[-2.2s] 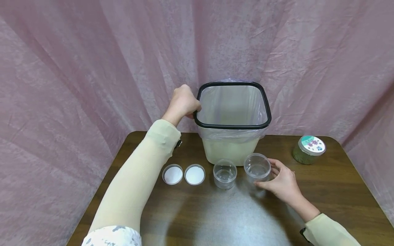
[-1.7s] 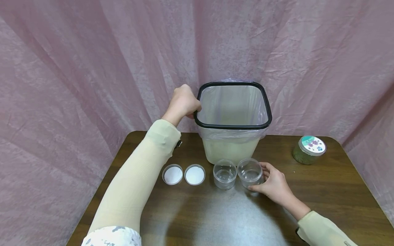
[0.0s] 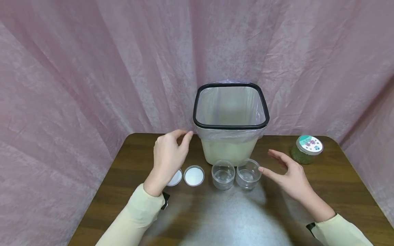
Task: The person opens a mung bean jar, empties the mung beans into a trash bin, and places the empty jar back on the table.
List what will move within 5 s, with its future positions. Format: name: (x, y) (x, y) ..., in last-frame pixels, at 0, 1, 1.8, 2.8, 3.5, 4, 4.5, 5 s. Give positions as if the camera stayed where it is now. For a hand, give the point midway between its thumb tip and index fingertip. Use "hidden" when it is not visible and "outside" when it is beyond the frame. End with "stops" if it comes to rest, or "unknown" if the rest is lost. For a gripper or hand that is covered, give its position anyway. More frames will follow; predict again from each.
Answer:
clear plastic mung bean jar: (305, 152) (305, 152) (304, 152) (299, 151) (265, 164) (242, 174) (241, 172) (242, 171)
jar lid with floral label: (310, 144) (310, 144) (309, 144) (303, 144) (268, 158) (240, 169) (237, 168) (232, 164)
left hand: (190, 133) (210, 191) (208, 196) (207, 191) (212, 172) (233, 167) (238, 168) (233, 163)
right hand: (263, 159) (297, 145) (306, 143) (300, 146) (265, 161) (240, 171) (238, 170) (237, 171)

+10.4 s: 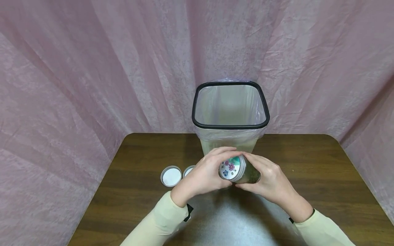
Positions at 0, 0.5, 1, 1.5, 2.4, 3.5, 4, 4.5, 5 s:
clear plastic mung bean jar: (246, 170) (247, 168) (251, 159) (255, 158) (257, 159) (263, 152) (267, 149) (280, 137) (296, 117)
jar lid with floral label: (231, 167) (226, 163) (195, 152) (178, 150) (179, 156) (176, 159) stops
left hand: (235, 168) (230, 161) (199, 151) (180, 148) (178, 158) (175, 146) (177, 107) (189, 99) (192, 106)
right hand: (238, 169) (241, 168) (251, 160) (254, 159) (256, 160) (262, 155) (267, 153) (279, 141) (292, 120)

